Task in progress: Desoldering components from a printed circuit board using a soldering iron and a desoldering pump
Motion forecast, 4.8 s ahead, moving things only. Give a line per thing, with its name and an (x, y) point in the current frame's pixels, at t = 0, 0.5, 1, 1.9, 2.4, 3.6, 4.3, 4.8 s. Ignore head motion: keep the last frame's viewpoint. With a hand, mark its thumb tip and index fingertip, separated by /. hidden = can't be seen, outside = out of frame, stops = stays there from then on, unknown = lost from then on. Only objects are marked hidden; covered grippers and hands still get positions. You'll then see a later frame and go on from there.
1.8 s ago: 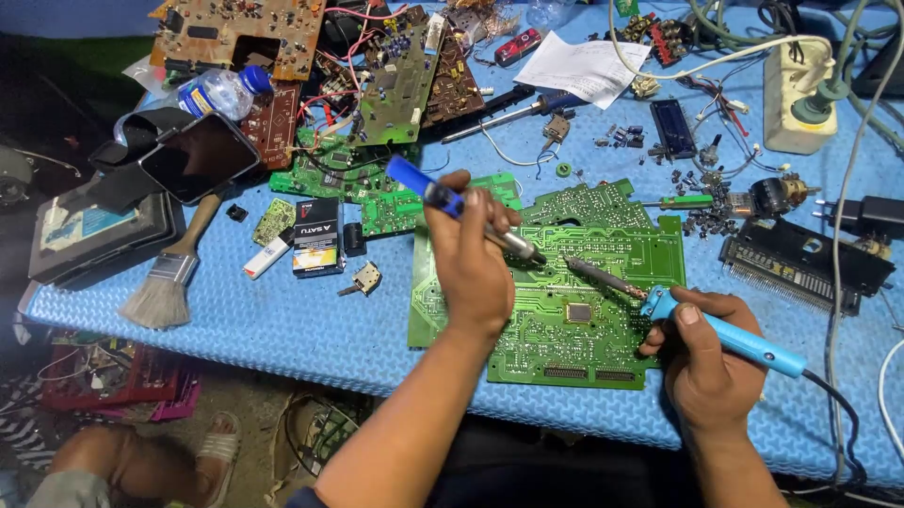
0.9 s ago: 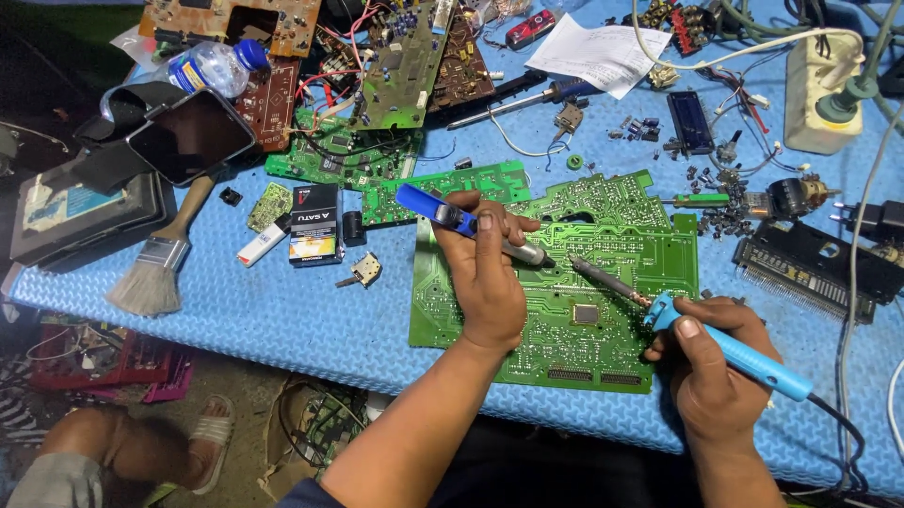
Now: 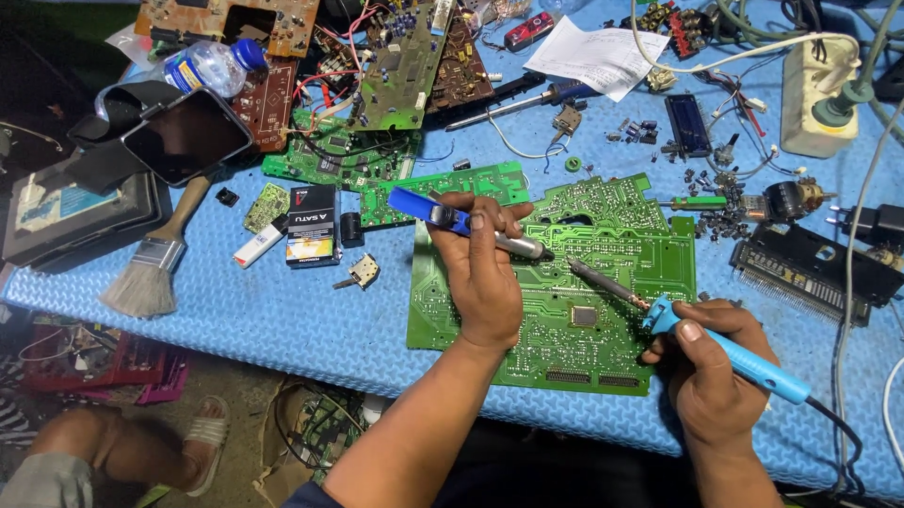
light blue soldering iron: (681, 325) (680, 325) (679, 327) (680, 328) (680, 329) (708, 322) (686, 323) (681, 327)
blue and silver desoldering pump: (470, 226) (473, 227) (476, 227) (497, 224) (508, 220) (479, 191) (463, 232) (461, 237)
left hand: (477, 218)/(473, 204) (482, 215)/(481, 206) (486, 219)/(485, 206) (515, 219)/(509, 205) (529, 216)/(519, 198) (489, 180)/(486, 161) (461, 220)/(463, 204) (461, 225)/(462, 207)
right hand: (689, 328)/(684, 320) (688, 328)/(682, 322) (686, 329)/(681, 325) (687, 329)/(680, 323) (685, 328)/(677, 323) (725, 323)/(722, 317) (697, 319)/(687, 315) (688, 327)/(682, 321)

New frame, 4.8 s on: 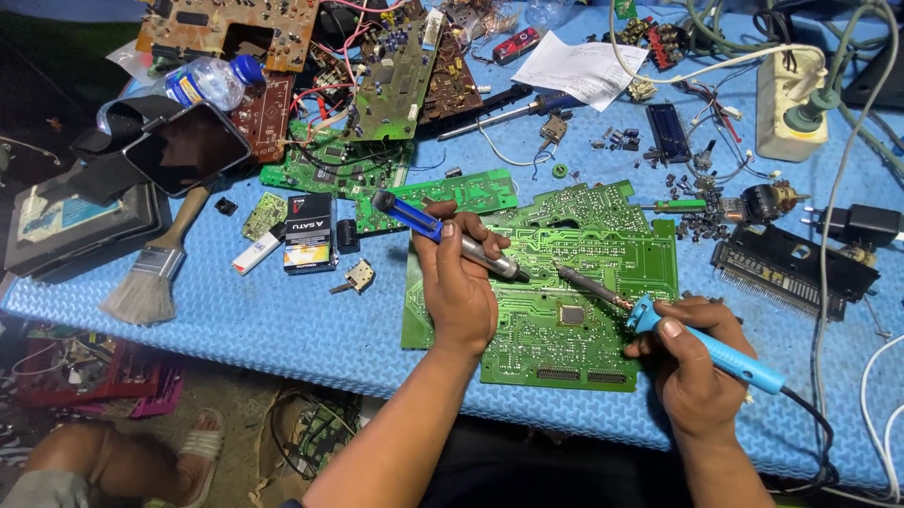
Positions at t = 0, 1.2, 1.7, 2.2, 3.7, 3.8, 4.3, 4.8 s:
light blue soldering iron: (664, 323) (771, 41) hidden hidden (686, 254) stops
right hand: (670, 323)/(665, 318) (789, 64)/(757, 17) unknown

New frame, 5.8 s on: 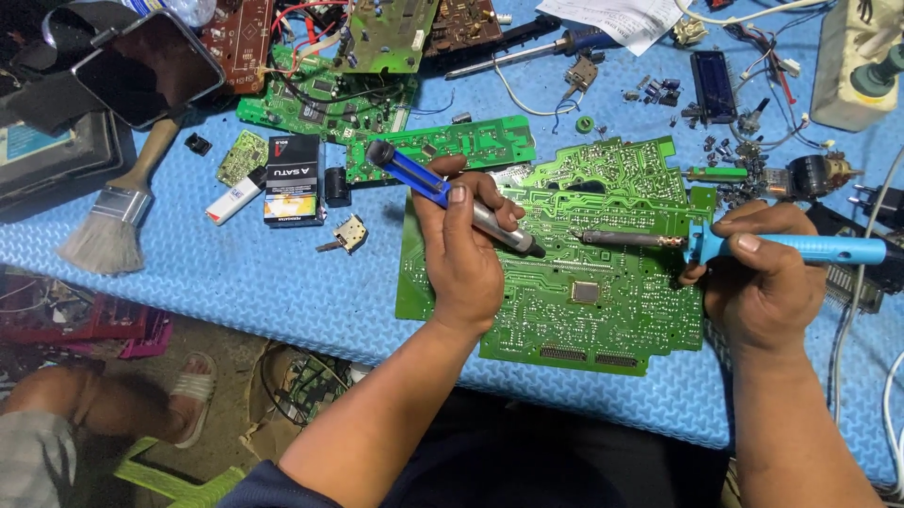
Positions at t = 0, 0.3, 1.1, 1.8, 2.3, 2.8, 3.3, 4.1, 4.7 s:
light blue soldering iron: (725, 246) (725, 246) (722, 245) (723, 245) (723, 245) (723, 245) (725, 246) (751, 250) (699, 315)
blue and silver desoldering pump: (456, 200) (456, 201) (458, 200) (458, 200) (458, 202) (459, 200) (458, 197) (451, 179) (459, 200)
left hand: (458, 192)/(462, 169) (458, 192)/(463, 168) (459, 192)/(464, 168) (459, 191)/(464, 169) (459, 191)/(464, 169) (461, 191)/(464, 169) (456, 186)/(459, 163) (461, 170)/(460, 145) (477, 198)/(473, 166)
right hand: (744, 244)/(732, 239) (745, 244)/(732, 239) (746, 244)/(731, 238) (746, 243)/(734, 239) (746, 244)/(733, 238) (745, 245)/(734, 241) (739, 249)/(728, 238) (769, 246)/(742, 233) (714, 325)/(711, 296)

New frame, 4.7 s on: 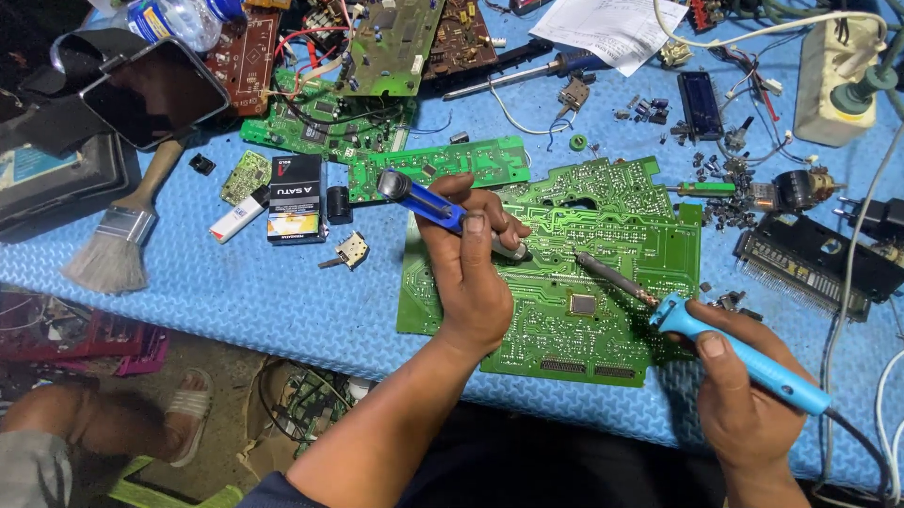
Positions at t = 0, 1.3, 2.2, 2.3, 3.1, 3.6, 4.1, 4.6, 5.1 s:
light blue soldering iron: (692, 327) (676, 335) (681, 330) (682, 330) (680, 327) (682, 329) (682, 331) (775, 334) (763, 329)
blue and silver desoldering pump: (459, 220) (449, 215) (502, 176) (507, 176) (504, 152) (526, 166) (577, 182) (473, 140) (418, 225)
left hand: (476, 218)/(472, 187) (462, 210)/(458, 183) (516, 161)/(517, 144) (523, 162)/(524, 143) (529, 139)/(528, 121) (548, 159)/(549, 147) (607, 189)/(610, 181) (527, 145)/(520, 136) (463, 255)/(432, 183)
right hand: (707, 338)/(703, 309) (680, 349)/(678, 324) (686, 343)/(681, 319) (687, 344)/(680, 320) (685, 344)/(680, 318) (687, 345)/(682, 318) (684, 346)/(677, 322) (798, 343)/(779, 315) (788, 334)/(766, 310)

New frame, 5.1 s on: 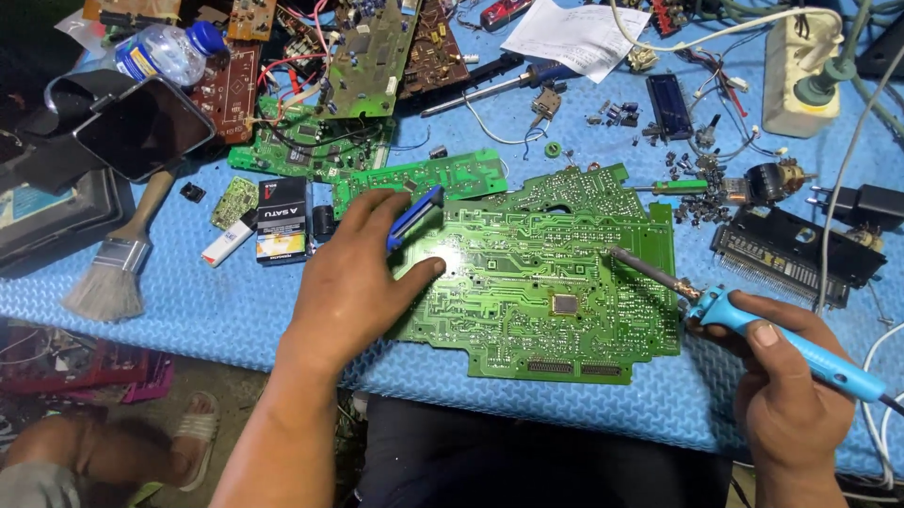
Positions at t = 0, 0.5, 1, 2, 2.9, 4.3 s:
light blue soldering iron: (737, 319) (715, 278) (666, 260) hidden (672, 284) (667, 287)
blue and silver desoldering pump: (395, 237) (383, 255) (357, 288) stops
large green circuit board: (530, 291) (529, 288) (501, 294) stops
left hand: (439, 264)/(407, 197) (428, 277)/(390, 205) (400, 300)/(356, 232) (395, 292)/(356, 234) (400, 294)/(363, 237) (398, 295)/(364, 238)
right hand: (759, 322)/(740, 300) (732, 281)/(718, 259) (683, 265)/(666, 246) (733, 26)/outside (689, 285)/(676, 267) (687, 286)/(670, 272)

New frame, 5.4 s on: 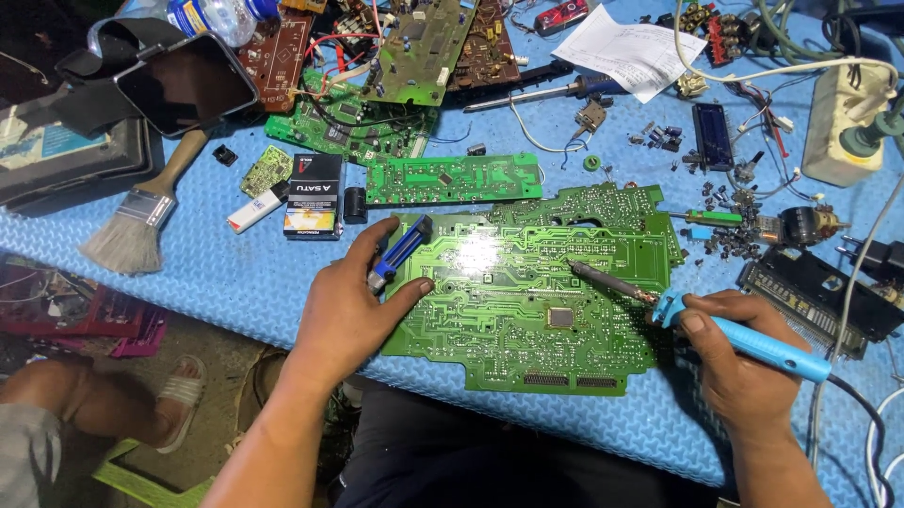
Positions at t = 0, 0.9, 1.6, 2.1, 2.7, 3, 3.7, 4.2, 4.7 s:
blue and silver desoldering pump: (383, 272) (381, 272) (378, 272) (408, 228) (455, 176) (502, 181) (521, 190) (556, 189) (555, 185)
left hand: (429, 285)/(398, 224) (428, 284)/(398, 223) (424, 283)/(397, 218) (421, 235)/(447, 224) (436, 139)/(465, 141) (514, 168)/(516, 160) (540, 182)/(538, 175) (586, 198)/(580, 187) (586, 194)/(582, 180)
right hand: (689, 313)/(699, 309) (679, 323)/(690, 313) (679, 325)/(686, 315) (679, 330)/(689, 321) (674, 330)/(683, 319) (677, 330)/(685, 319) (677, 331)/(683, 319) (675, 332)/(684, 321) (694, 330)/(700, 321)

